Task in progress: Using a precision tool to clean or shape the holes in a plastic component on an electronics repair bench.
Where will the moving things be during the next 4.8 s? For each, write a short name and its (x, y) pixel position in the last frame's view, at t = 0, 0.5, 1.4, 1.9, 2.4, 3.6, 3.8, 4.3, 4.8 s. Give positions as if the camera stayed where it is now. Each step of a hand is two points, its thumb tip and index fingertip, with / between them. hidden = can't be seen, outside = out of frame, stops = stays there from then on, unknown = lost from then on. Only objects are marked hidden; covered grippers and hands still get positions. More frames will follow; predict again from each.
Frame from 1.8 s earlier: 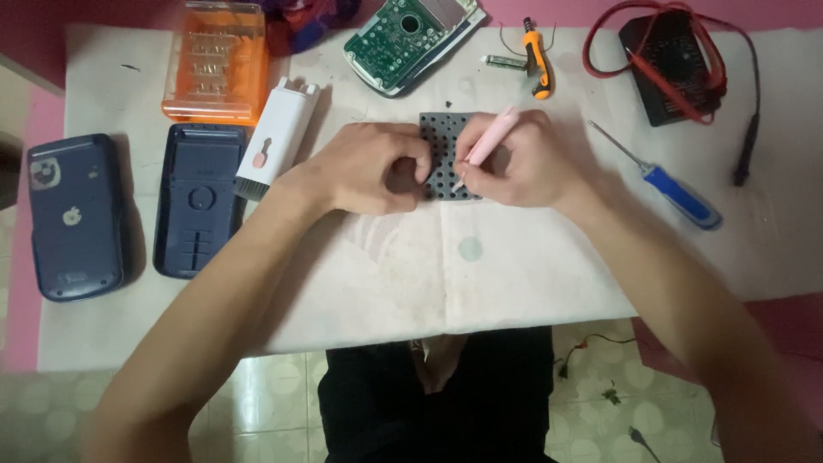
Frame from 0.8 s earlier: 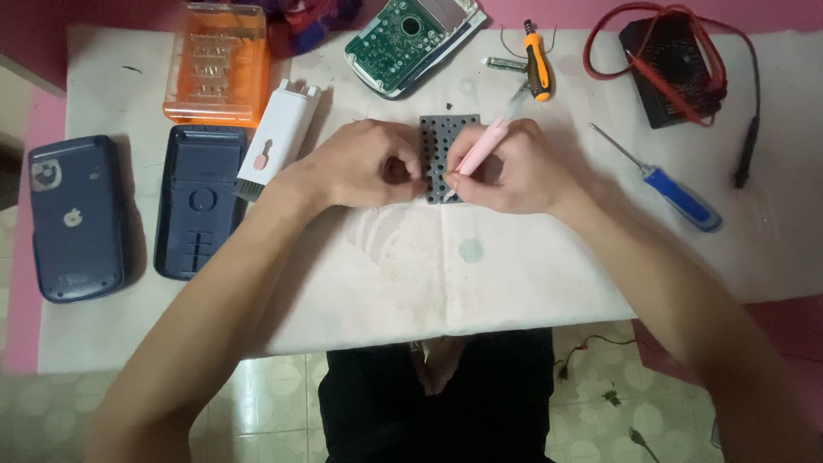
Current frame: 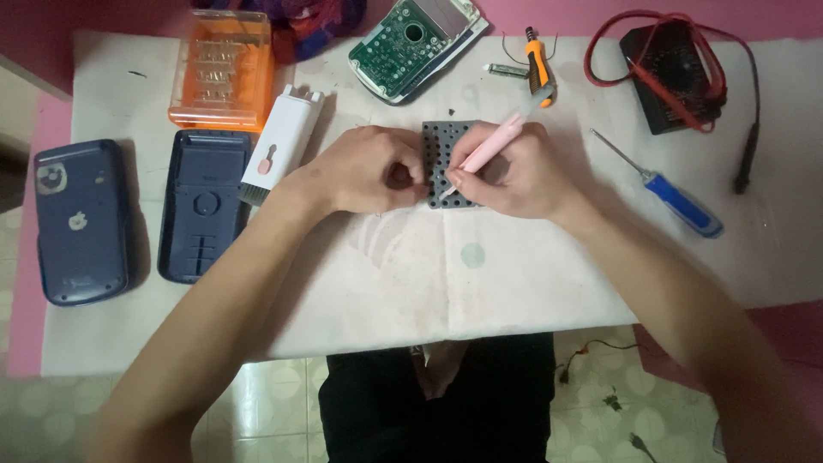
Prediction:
pink double-ended precision tool: (498, 141) (484, 153) (482, 150) (491, 143) (486, 148) (486, 147) (524, 112) (546, 69) (528, 107)
left hand: (427, 195)/(419, 191) (426, 197)/(416, 190) (427, 198)/(419, 191) (430, 195)/(421, 190) (428, 198)/(420, 190) (427, 197)/(418, 190) (416, 199)/(409, 196) (423, 213)/(409, 197) (422, 173)/(411, 176)
right hand: (450, 170)/(454, 171) (445, 184)/(444, 183) (445, 177)/(444, 179) (448, 173)/(449, 173) (448, 180)/(448, 176) (448, 175)/(449, 177) (481, 146)/(478, 144) (511, 84)/(517, 96) (508, 91)/(502, 58)

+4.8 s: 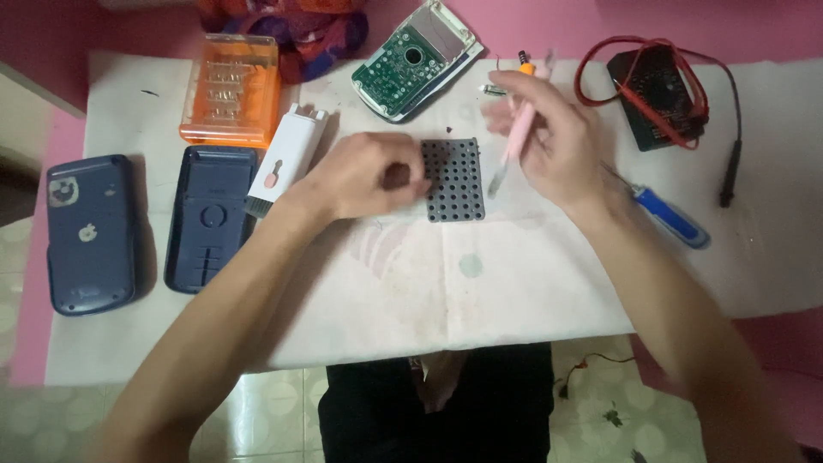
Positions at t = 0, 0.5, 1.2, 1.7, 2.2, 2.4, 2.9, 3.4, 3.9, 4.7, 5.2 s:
pink double-ended precision tool: (521, 126) (488, 122) (455, 74) (561, 102) (489, 151) (492, 153) (484, 160) (514, 145) (536, 100) (517, 125) (528, 135)
gray perforated keypad membrane: (453, 180) (453, 180) (453, 180) (453, 180) (455, 181) (459, 196) (457, 206) (472, 233) (476, 239) (477, 233) (480, 243)
left hand: (422, 188)/(410, 190) (450, 189)/(444, 143) (421, 122)/(413, 113) (428, 144)/(416, 129) (418, 159)/(429, 143) (423, 168)/(438, 154) (431, 174)/(440, 161) (438, 198)/(453, 195) (451, 204)/(450, 205) (442, 206)/(444, 203) (442, 219)/(445, 213)
right hand: (502, 111)/(496, 81) (463, 150)/(462, 95) (500, 123)/(558, 70) (500, 113)/(492, 112) (476, 139)/(456, 131) (477, 145)/(461, 136) (475, 157)/(453, 151) (477, 139)/(454, 128) (526, 81)/(515, 132) (479, 154)/(477, 162) (496, 170)/(483, 169)

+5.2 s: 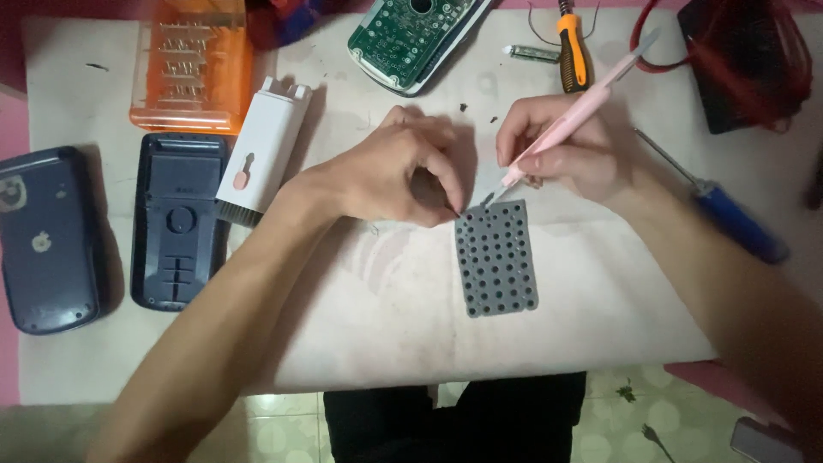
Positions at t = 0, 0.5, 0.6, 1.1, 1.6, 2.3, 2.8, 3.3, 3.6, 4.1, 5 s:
pink double-ended precision tool: (567, 122) (570, 101) (568, 99) (549, 134) (549, 141) (546, 153) (542, 157) (543, 157) (545, 156) (545, 159) (557, 155)
gray perforated keypad membrane: (496, 258) (475, 209) (473, 207) stops
left hand: (451, 224)/(456, 218) (421, 161)/(444, 148) (421, 159)/(436, 150) (422, 170)/(433, 162) (429, 163)/(435, 159) (427, 172)/(426, 164) (431, 179)/(425, 164) (432, 179)/(428, 162) (433, 181)/(429, 163) (433, 179)/(430, 168) (430, 158)/(424, 165)
right hand: (522, 169)/(505, 162) (520, 120)/(503, 119) (516, 105)/(495, 123) (476, 166)/(476, 147) (477, 168)/(476, 151) (473, 171)/(472, 156) (466, 169)/(470, 160) (469, 166)/(469, 160) (471, 165)/(473, 157) (470, 170)/(473, 161) (481, 173)/(484, 160)

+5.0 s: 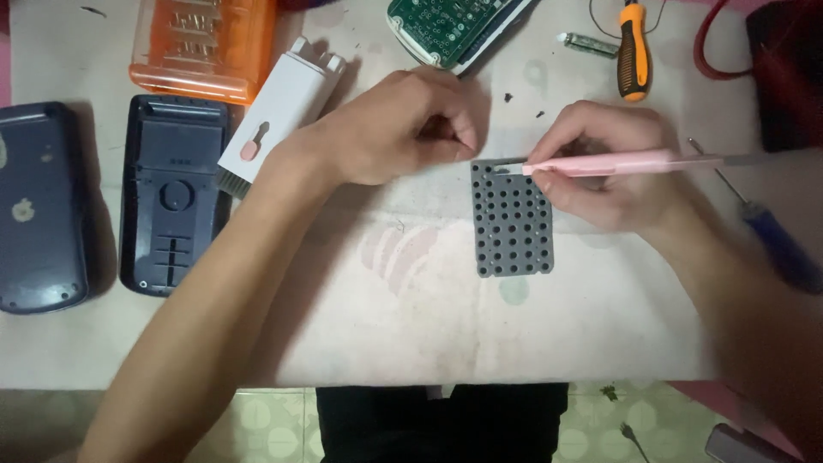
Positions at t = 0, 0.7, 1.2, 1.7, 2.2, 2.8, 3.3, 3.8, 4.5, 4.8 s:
pink double-ended precision tool: (617, 163) (617, 172) (612, 173) (603, 183) (619, 170) (614, 167) (616, 169) (619, 163) (626, 154) (626, 153)
right hand: (526, 175)/(532, 161) (526, 175)/(531, 174) (520, 173)/(521, 160) (512, 176)/(514, 165) (530, 176)/(531, 166) (526, 163)/(525, 150) (527, 167)/(525, 156) stops

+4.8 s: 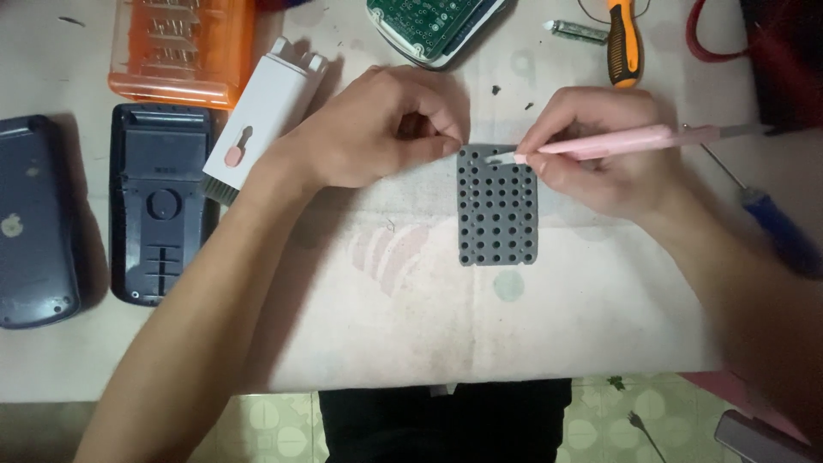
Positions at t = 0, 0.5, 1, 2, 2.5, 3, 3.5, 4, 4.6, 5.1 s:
pink double-ended precision tool: (617, 141) (630, 119) (631, 113) (630, 128) (635, 123) (630, 101) (635, 102) (644, 73) (645, 81) (668, 74)
gray perforated keypad membrane: (498, 205) (497, 203) (498, 204) (499, 203) (501, 203) (501, 202) (508, 199) (500, 184) stops
left hand: (456, 147)/(453, 154) (454, 147)/(455, 152) (456, 148)/(457, 153) (456, 148)/(454, 156) (455, 148)/(455, 154) (455, 148)/(452, 155) (458, 147)/(454, 154) (460, 126)/(452, 138) (497, 180)/(492, 134) (498, 150)/(504, 134)
right hand: (523, 157)/(521, 150) (544, 133)/(539, 127) (537, 130)/(537, 126) (532, 152)/(531, 149) (533, 142)/(538, 138) (536, 136)/(536, 134) (541, 130)/(542, 128) (567, 108)/(557, 108) (548, 114)/(549, 114) (574, 82)/(570, 90)

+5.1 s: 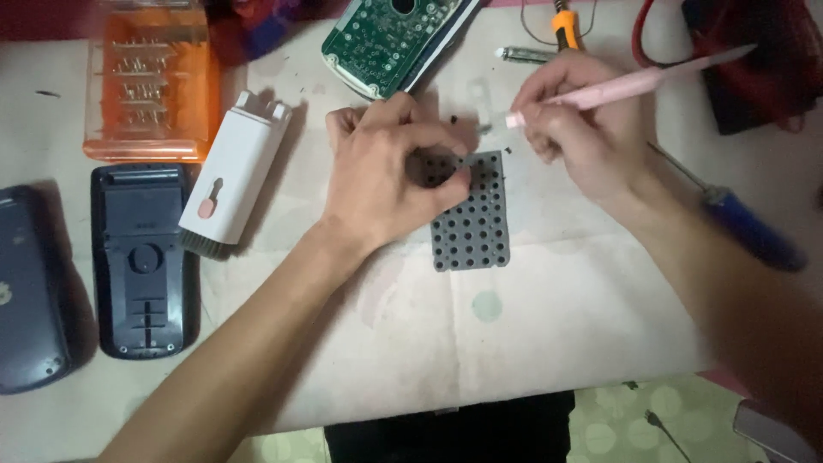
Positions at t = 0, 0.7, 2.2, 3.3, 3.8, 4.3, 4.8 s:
pink double-ended precision tool: (610, 90) (608, 124) (610, 122) (593, 140) (617, 125) (595, 141) (596, 140)
left hand: (461, 174)/(466, 159) (465, 187)/(461, 162) (466, 195)/(457, 162) stops
right hand: (524, 104)/(521, 113) (512, 149)/(527, 140) (524, 144)/(532, 136) (512, 157)/(515, 144) (528, 146)/(536, 135) (512, 164)/(518, 152) (516, 169)/(518, 155)

